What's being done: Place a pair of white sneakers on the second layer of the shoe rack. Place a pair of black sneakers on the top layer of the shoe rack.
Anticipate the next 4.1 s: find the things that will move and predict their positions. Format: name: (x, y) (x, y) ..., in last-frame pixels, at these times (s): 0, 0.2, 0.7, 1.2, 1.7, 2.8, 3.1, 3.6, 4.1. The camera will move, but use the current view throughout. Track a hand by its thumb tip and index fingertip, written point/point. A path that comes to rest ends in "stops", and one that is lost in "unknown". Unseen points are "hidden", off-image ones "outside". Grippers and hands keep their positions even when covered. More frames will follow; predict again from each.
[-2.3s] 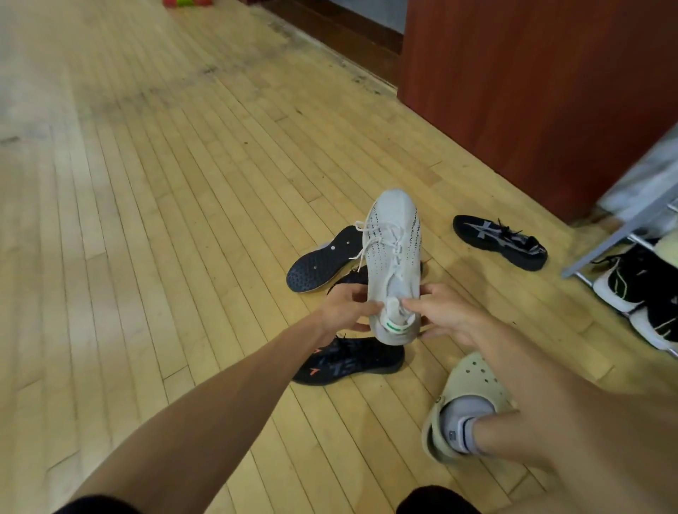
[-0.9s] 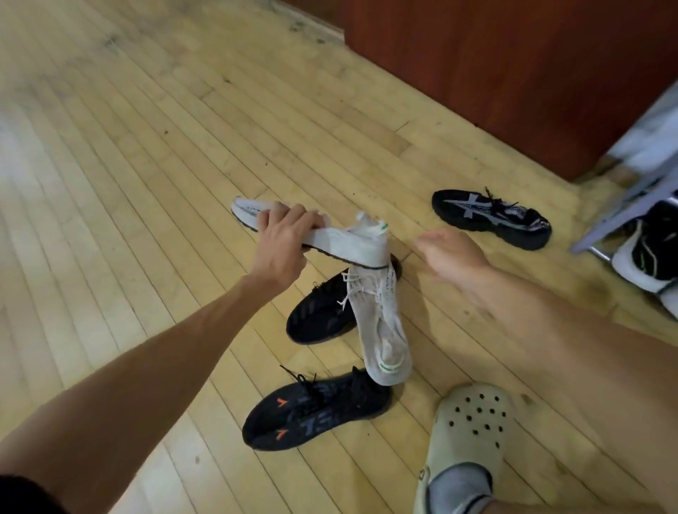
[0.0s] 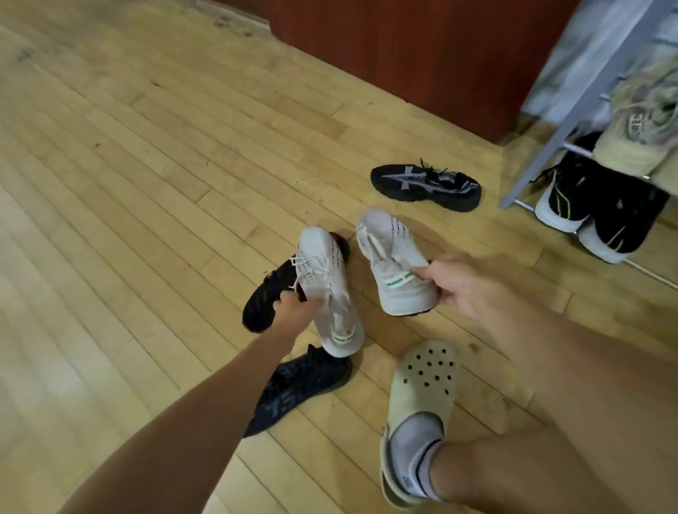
white sneaker with green heel stripe: (328, 290) (329, 289) (346, 281) (495, 194) outside outside stops
white sneaker with green heel stripe: (394, 263) (390, 291) (405, 300) (612, 249) outside outside outside stops
black sneaker with gray stripes: (426, 185) (426, 185) (426, 185) (426, 185) (426, 185) (426, 185) (426, 185) (426, 185) (435, 174)
left hand: (323, 299)/(298, 300) (331, 325)/(328, 329) (345, 318)/(335, 310) (460, 248)/(437, 220) outside outside outside (486, 134)/(481, 143) (456, 198)/(458, 161)
right hand: (407, 271)/(413, 271) (405, 309)/(409, 304) (423, 327)/(431, 319) (667, 297)/outside outside outside outside (567, 190)/(544, 183) (507, 212)/(500, 213)

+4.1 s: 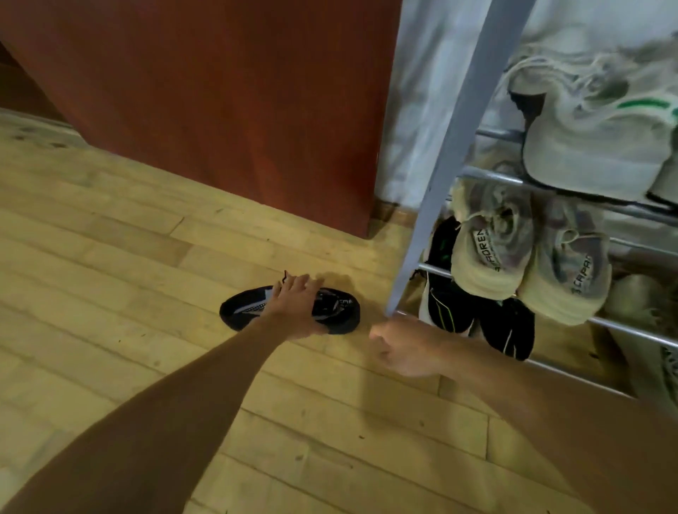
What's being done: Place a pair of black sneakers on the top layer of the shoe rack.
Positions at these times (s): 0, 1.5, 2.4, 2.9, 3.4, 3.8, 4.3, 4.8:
black sneaker with gray stripes: (290, 309) hidden outside outside outside outside outside outside

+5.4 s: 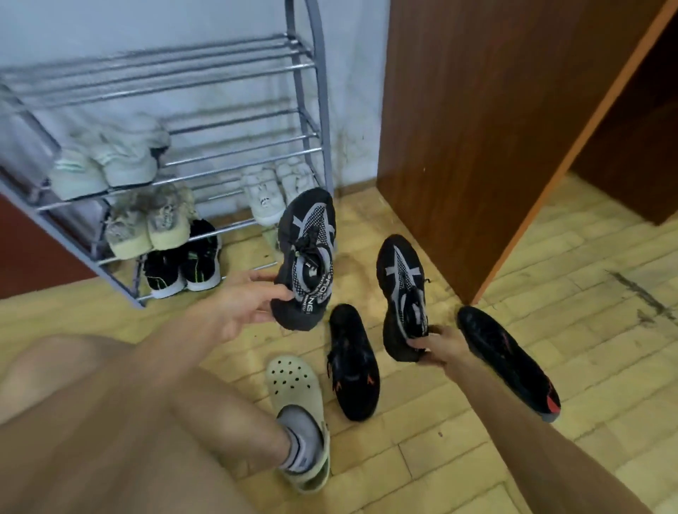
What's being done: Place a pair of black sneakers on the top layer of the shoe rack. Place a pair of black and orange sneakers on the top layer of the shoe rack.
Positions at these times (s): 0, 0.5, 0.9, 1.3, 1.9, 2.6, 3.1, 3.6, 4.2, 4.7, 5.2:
black sneaker with gray stripes: (404, 298) (288, 176) (286, 138) (282, 133) (279, 124) stops
black sneaker with gray stripes: (305, 259) (172, 198) (215, 144) (234, 133) (234, 139) stops
black sneaker with orange V marks: (353, 361) (353, 361) (353, 361) (353, 361) (353, 361) (350, 357) (328, 317) (83, 177) outside outside outside
left hand: (295, 298)/(288, 280) (166, 227)/(157, 223) (208, 156)/(209, 154) (225, 139)/(228, 140) (248, 157)/(256, 156) (308, 300)/(315, 297) (265, 290)/(270, 286) (48, 200)/(44, 148) outside outside outside
right hand: (404, 345)/(416, 336) (285, 213)/(297, 206) (277, 152)/(293, 153) (273, 134)/(284, 136) (313, 185)/(315, 182) (348, 344)/(368, 335) (332, 304)/(345, 290) (102, 138)/(66, 140) outside outside outside

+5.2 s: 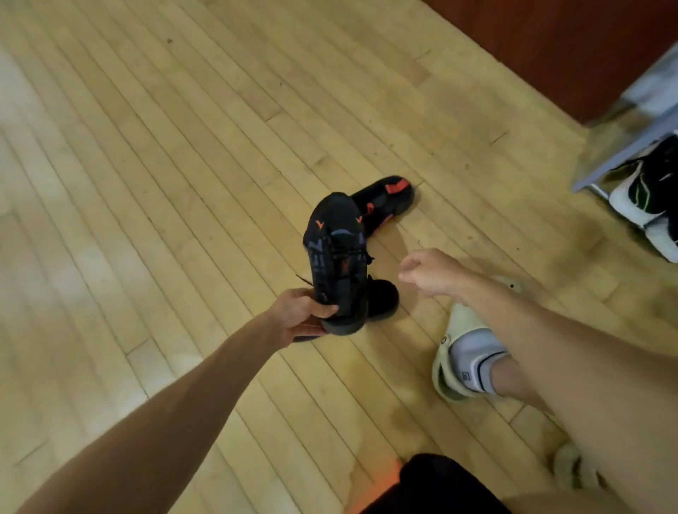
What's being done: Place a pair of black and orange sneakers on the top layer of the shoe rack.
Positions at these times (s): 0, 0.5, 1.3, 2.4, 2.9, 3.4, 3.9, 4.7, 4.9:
black sneaker with orange V marks: (375, 301) (346, 308) (392, 276) outside hidden outside outside stops
black sneaker with orange V marks: (338, 263) (290, 269) (314, 250) outside outside outside outside stops
left hand: (337, 314)/(333, 302) (314, 326)/(303, 313) (340, 302)/(337, 293) outside unknown
right hand: (401, 270)/(398, 267) (380, 297)/(388, 275) (429, 254)/(426, 247) unknown

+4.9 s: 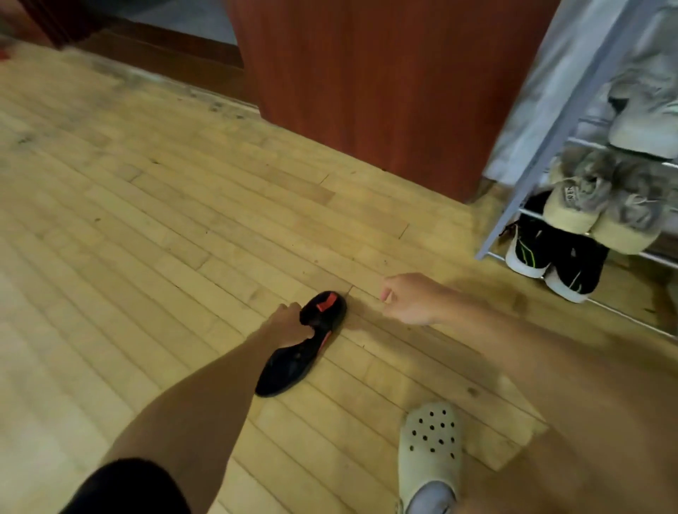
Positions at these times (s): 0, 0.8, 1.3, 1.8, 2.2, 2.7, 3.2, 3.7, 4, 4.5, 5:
black sneaker with orange heel tab: (301, 344) (345, 310) outside hidden hidden outside outside outside outside hidden hidden
left hand: (314, 331)/(297, 312) (370, 334)/(356, 290) outside unknown
right hand: (387, 306)/(383, 305) (450, 312)/(449, 305) outside unknown

